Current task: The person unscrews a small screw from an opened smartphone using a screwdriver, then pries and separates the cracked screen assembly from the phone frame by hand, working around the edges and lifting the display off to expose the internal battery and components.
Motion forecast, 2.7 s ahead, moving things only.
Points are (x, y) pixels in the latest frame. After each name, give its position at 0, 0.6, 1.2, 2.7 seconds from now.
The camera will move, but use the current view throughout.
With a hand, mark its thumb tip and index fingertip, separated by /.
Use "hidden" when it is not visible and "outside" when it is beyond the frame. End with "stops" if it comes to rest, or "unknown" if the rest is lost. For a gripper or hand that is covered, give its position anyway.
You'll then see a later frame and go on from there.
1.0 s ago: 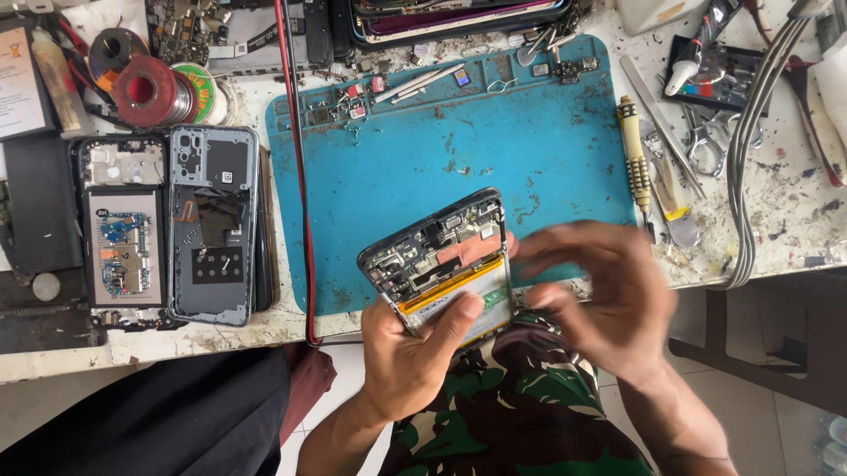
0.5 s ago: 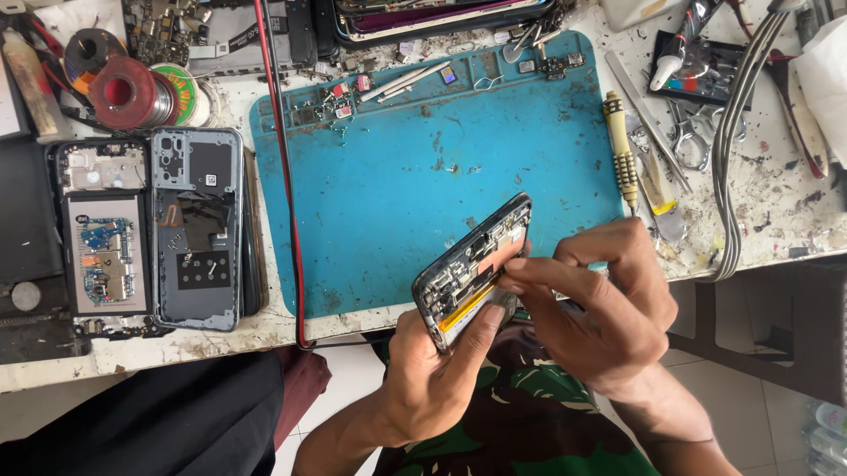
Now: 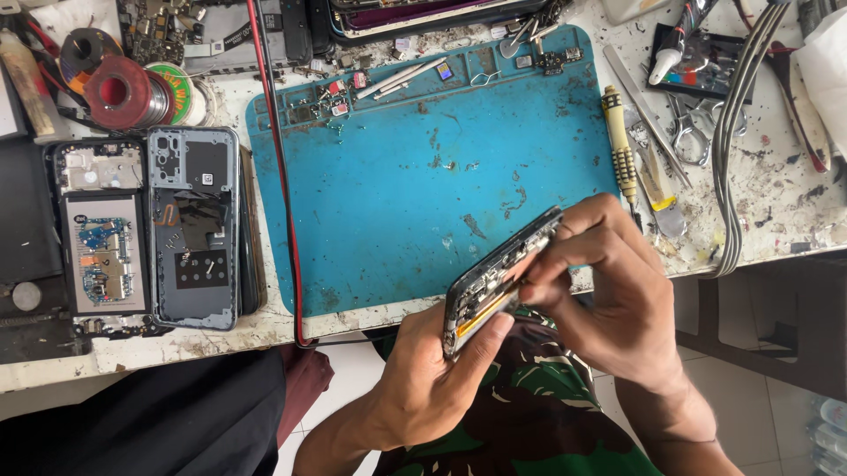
opened smartphone with exposed white battery: (500, 283) (486, 280) (484, 284) (448, 265)
left hand: (502, 328)/(504, 295) (500, 318)/(506, 265) (495, 327)/(501, 281) (466, 387)/(426, 196)
right hand: (516, 294)/(543, 268) (507, 275)/(534, 252) (497, 295)/(525, 269) (569, 272)/(563, 206)

